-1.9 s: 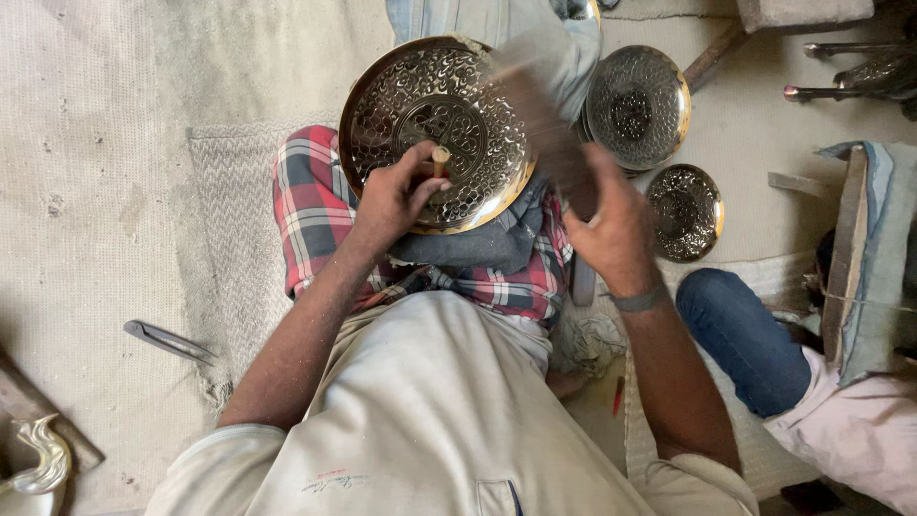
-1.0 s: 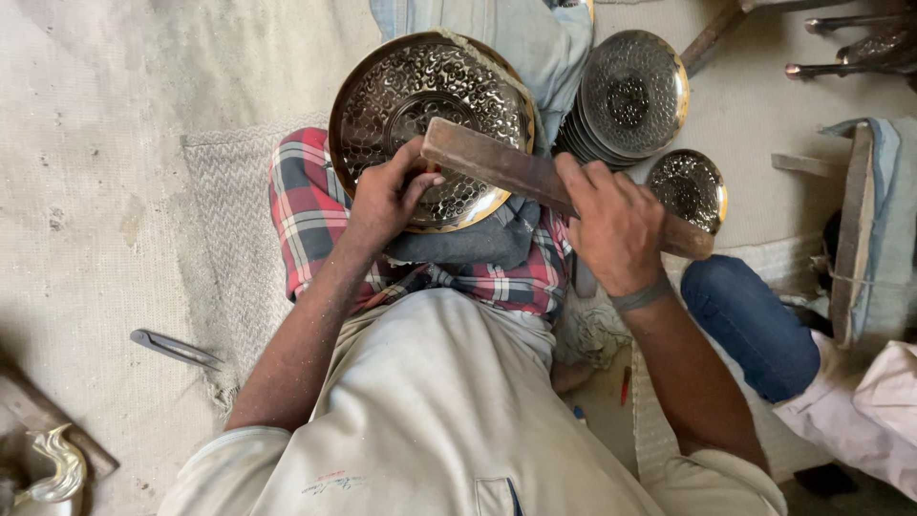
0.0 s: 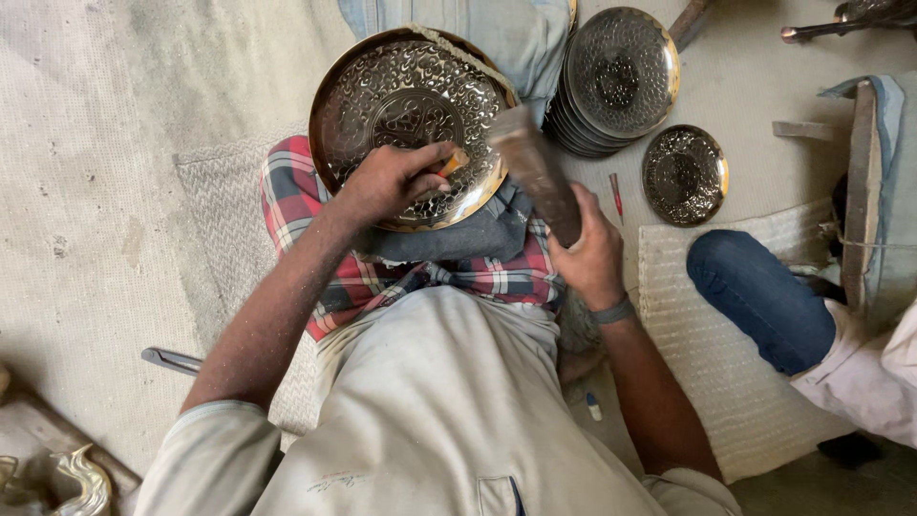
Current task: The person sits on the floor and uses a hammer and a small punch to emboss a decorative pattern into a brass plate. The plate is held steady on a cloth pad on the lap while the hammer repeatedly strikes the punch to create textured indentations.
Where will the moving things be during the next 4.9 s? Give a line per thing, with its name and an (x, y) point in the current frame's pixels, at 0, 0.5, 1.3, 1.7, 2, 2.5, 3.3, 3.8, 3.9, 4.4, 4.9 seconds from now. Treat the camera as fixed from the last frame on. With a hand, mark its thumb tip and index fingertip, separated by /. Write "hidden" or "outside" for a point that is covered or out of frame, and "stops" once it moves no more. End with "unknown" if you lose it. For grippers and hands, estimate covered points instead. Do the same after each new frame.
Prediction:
wooden bar mallet: (547, 189) (570, 182) (543, 211) (549, 214) (641, 186) (541, 204) (551, 214) (565, 199) (542, 219) (643, 198) (538, 224)
small orange-handled punch: (450, 165) (451, 166) (448, 173) (448, 177) (448, 171) (447, 172) (451, 176) (452, 175) (452, 181) (454, 177) (458, 189)
left hand: (448, 190)/(455, 147) (450, 190)/(460, 149) (445, 191)/(462, 154) (442, 193)/(459, 156) (442, 194)/(455, 153) (443, 194)/(457, 154) (446, 198)/(459, 157) (445, 195)/(462, 154) (445, 196)/(463, 158) (447, 200)/(464, 160) (449, 209)/(471, 171)
right hand: (553, 230)/(574, 181) (563, 232)/(583, 184) (560, 244)/(572, 196) (566, 245)/(585, 197) (573, 224)/(600, 202) (555, 251)/(569, 197) (567, 254)/(576, 205) (558, 246)/(584, 198) (559, 245)/(578, 203) (576, 237)/(612, 207) (552, 269)/(567, 219)

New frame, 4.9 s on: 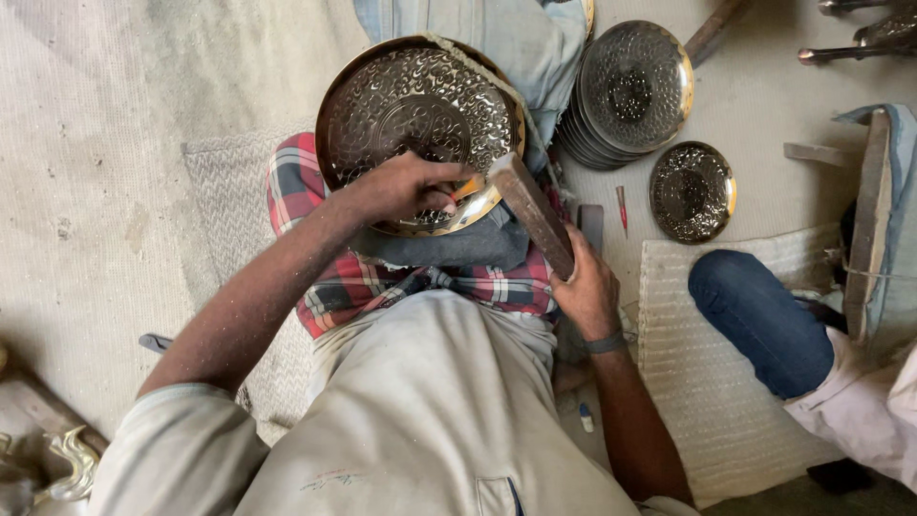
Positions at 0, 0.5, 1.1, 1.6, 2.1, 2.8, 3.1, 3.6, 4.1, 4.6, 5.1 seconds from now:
wooden bar mallet: (543, 228) (552, 232) (556, 230) (553, 229) (542, 235) (488, 145) (499, 146) (530, 157) (469, 140) (510, 138) (557, 193)
small orange-handled punch: (466, 189) (471, 190) (471, 191) (469, 193) (458, 203) (382, 195) (383, 194) (388, 198) (386, 190) (377, 183) (452, 173)
left hand: (455, 209)/(479, 172) (460, 211)/(484, 175) (459, 206)/(484, 176) (457, 211)/(477, 179) (446, 221)/(473, 184) (405, 211)/(378, 185) (405, 210)/(376, 184) (404, 211)/(379, 180) (407, 209)/(382, 180) (401, 193)/(375, 168) (446, 198)/(457, 157)
right hand: (555, 273)/(572, 224) (568, 270)/(581, 225) (569, 273)/(587, 229) (564, 272)/(580, 226) (556, 276)/(570, 233) (511, 175)/(494, 101) (528, 166)/(463, 110) (534, 157)/(465, 132) (510, 192)/(461, 105) (544, 183)/(535, 106) (557, 242)/(579, 192)

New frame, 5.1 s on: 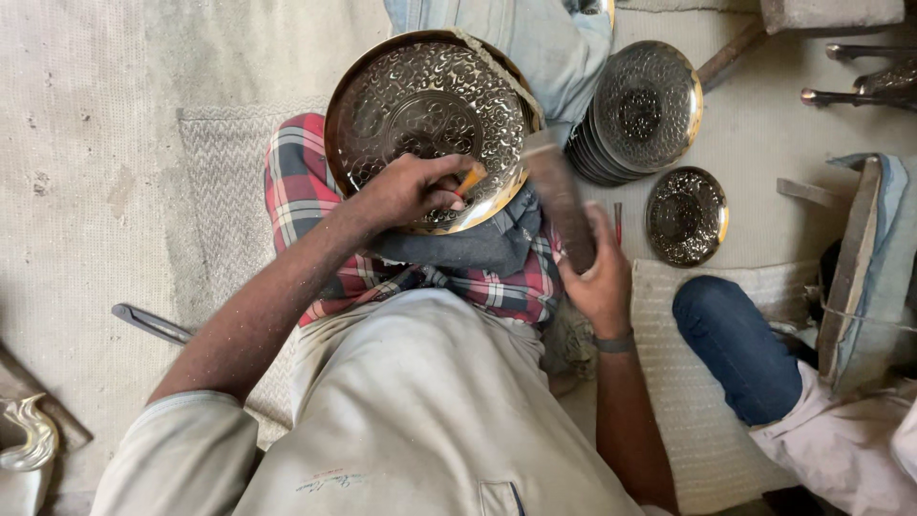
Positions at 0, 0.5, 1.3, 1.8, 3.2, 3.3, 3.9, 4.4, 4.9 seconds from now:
wooden bar mallet: (566, 211) (589, 201) (563, 226) (566, 205) (563, 225) (629, 196) (561, 218) (562, 218) (583, 212)
right hand: (561, 259)/(588, 213) (573, 263)/(592, 196) (580, 269)/(588, 203) (570, 248)/(601, 188) (578, 262)/(593, 196) (584, 248)/(626, 191) (568, 258)/(590, 210) (568, 259)/(596, 210) (577, 265)/(598, 215)

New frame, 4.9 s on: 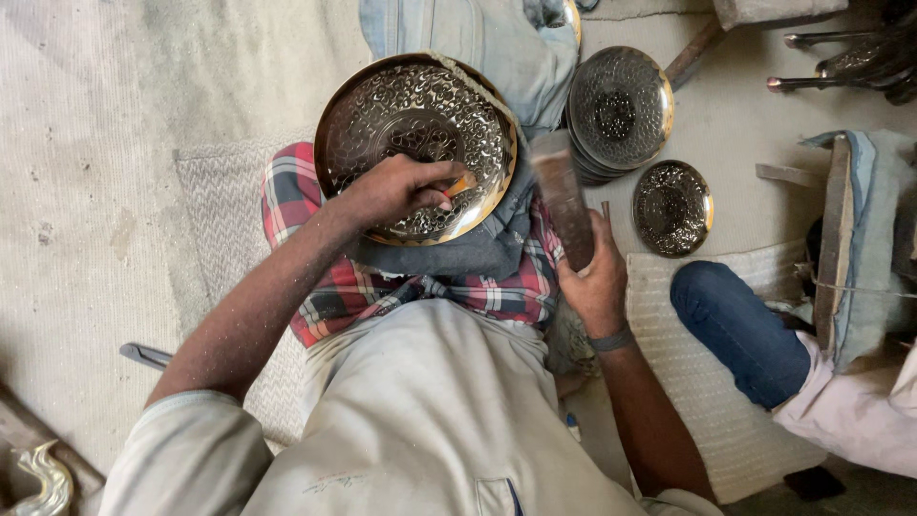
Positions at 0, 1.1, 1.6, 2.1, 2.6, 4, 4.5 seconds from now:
wooden bar mallet: (567, 211) (556, 231) (562, 230) (647, 218) (539, 202) (524, 193) (546, 196)
small orange-handled punch: (457, 186) (462, 193) (463, 194) (465, 188) (388, 185) (415, 200) (414, 201)
left hand: (449, 204)/(467, 168) (455, 213)/(479, 179) (454, 213)/(482, 182) (454, 205)/(484, 172) (412, 201)/(389, 179) (422, 211)/(411, 180) (421, 211)/(409, 178)
right hand: (567, 263)/(581, 212) (557, 269)/(580, 228) (556, 272)/(579, 230) (571, 256)/(601, 229) (516, 261)/(555, 193) (561, 220)/(532, 158) (565, 213)/(532, 159)

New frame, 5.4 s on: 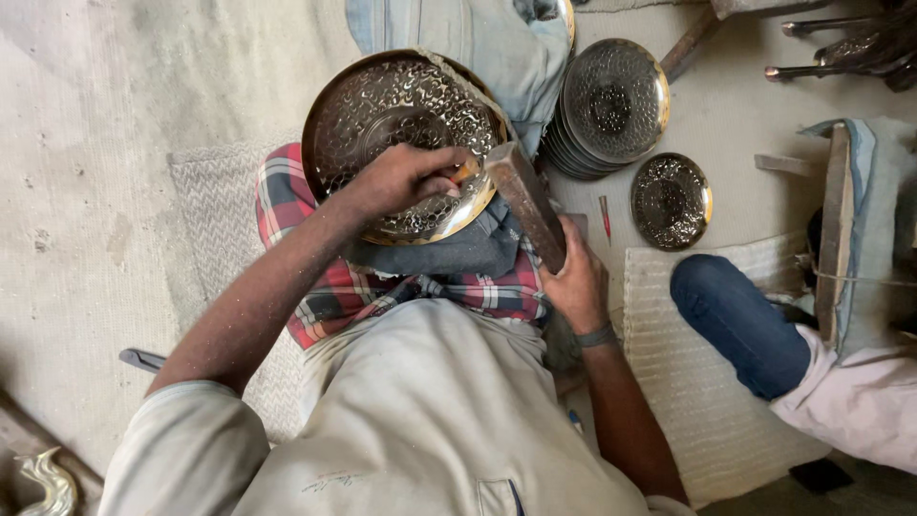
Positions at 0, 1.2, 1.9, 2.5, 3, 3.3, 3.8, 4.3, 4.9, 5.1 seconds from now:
wooden bar mallet: (534, 218) (552, 224) (612, 180) (568, 190) (554, 202) (622, 178) (550, 176) (559, 163) (550, 187) (595, 162)
small orange-handled punch: (461, 173) (466, 178) (457, 171) (456, 172) (459, 174) (457, 168) (432, 174) stops
left hand: (459, 190)/(475, 158) (462, 197)/(482, 165) (453, 192)/(459, 153) (452, 194)/(464, 158) (455, 194)/(470, 155) (454, 191)/(462, 152) (435, 196)/(428, 155) stops
right hand: (541, 261)/(564, 216) (567, 259)/(592, 210) (559, 234)/(589, 182) (569, 238)/(584, 188) (572, 243)/(586, 193) (579, 229)/(606, 186) (558, 220)/(572, 166) (572, 217)/(572, 162) (570, 233)/(580, 172) (572, 214)/(596, 158)

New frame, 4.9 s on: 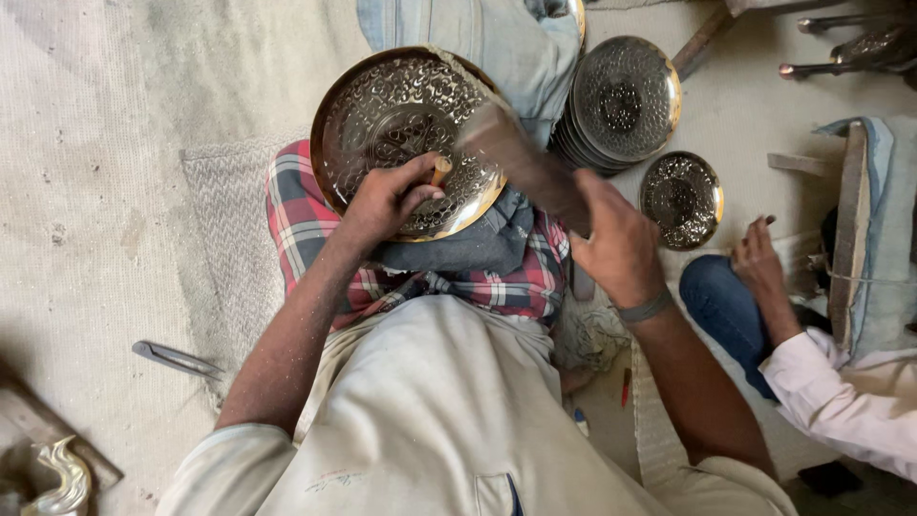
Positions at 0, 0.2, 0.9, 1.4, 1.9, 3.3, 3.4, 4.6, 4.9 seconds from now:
wooden bar mallet: (552, 185) (597, 160) (563, 193) (573, 180) (570, 202) (571, 228) (586, 228) (568, 233) (592, 228)
small orange-handled punch: (438, 172) (437, 170) (461, 174) (462, 175) (461, 181) (475, 196) (474, 196) stops
left hand: (438, 195)/(440, 157) (439, 193)/(436, 153) (460, 199)/(459, 156) (462, 202)/(460, 157) (461, 205)/(463, 162) (464, 213)/(481, 177) (464, 214)/(482, 179) (466, 214)/(488, 184) (467, 217)/(489, 184)
right hand: (572, 232)/(582, 170) (574, 213)/(598, 156) (573, 236)/(586, 179) (601, 215)/(594, 156) (593, 229)/(604, 167) (580, 272)/(599, 226) stops

